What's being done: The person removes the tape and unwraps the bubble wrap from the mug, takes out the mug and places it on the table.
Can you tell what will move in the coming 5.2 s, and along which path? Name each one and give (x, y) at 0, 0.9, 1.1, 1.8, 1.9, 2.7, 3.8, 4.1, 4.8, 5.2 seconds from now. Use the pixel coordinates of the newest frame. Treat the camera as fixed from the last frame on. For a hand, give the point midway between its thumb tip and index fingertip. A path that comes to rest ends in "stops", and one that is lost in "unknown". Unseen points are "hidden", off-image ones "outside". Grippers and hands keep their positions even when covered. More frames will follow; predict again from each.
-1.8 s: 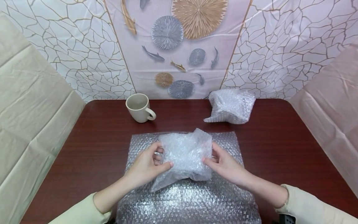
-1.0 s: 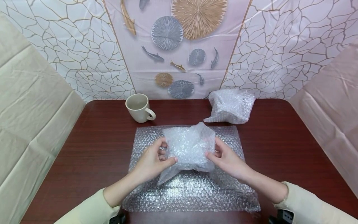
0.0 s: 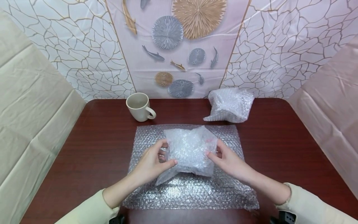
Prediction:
strip of clear tape: hidden hidden hidden hidden hidden (191, 134) (203, 147) (207, 159) (212, 161) (215, 163)
left hand: (178, 151) (168, 140) (170, 136) (179, 136) (179, 136) (180, 136) (180, 135) (180, 135) (177, 130) (174, 124)
right hand: (209, 147) (197, 131) (196, 133) (199, 138) (199, 137) (196, 138) (198, 151) (202, 164) (208, 165) (208, 167)

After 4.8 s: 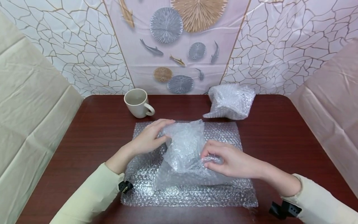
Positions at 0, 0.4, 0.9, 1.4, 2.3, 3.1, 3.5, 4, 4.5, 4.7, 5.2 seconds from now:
creased bubble wrap sheet: (186, 155) (188, 156) (188, 156) (188, 156) (187, 157) (188, 155) (190, 157) (190, 156) (191, 158) (190, 159) (191, 163)
left hand: (176, 128) (173, 121) (171, 122) (166, 131) (173, 143) (174, 145) (175, 148) (175, 147) (169, 148) (167, 150) (160, 154)
right hand: (207, 164) (208, 166) (211, 166) (213, 153) (205, 152) (205, 144) (205, 143) (208, 141) (228, 158) (233, 166) (240, 171)

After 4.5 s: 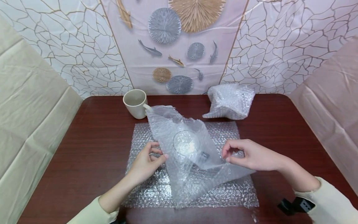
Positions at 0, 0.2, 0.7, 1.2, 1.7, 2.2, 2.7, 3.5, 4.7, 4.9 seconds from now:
creased bubble wrap sheet: (190, 159) (190, 160) (190, 164) (192, 166) (192, 166) (192, 166) (191, 165) (187, 165) stops
left hand: (168, 149) (166, 151) (159, 155) (144, 141) (150, 130) (148, 127) (141, 135) (134, 158) (135, 169) (135, 170)
right hand: (227, 159) (233, 167) (240, 171) (244, 156) (246, 151) (250, 151) (249, 152) (246, 145) (245, 168) (244, 169)

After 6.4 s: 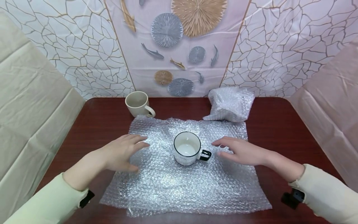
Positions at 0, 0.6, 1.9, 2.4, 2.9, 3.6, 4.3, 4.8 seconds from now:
white mug with black rim and handle: (187, 148) (187, 148) (186, 148) (183, 142) (181, 128) (178, 112) (173, 102) (174, 103)
left hand: (149, 156) (165, 151) unknown
right hand: (218, 148) (205, 149) (207, 149) (206, 141) (204, 128) (197, 114) (191, 104) (190, 105)

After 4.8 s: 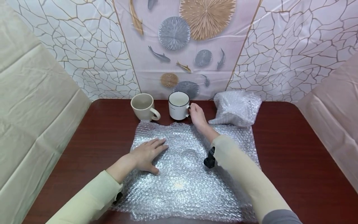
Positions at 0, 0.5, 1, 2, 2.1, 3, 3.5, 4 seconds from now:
right hand: (195, 108) (194, 108) (192, 109) (192, 106) (193, 104) (200, 123) (215, 121) (242, 102)

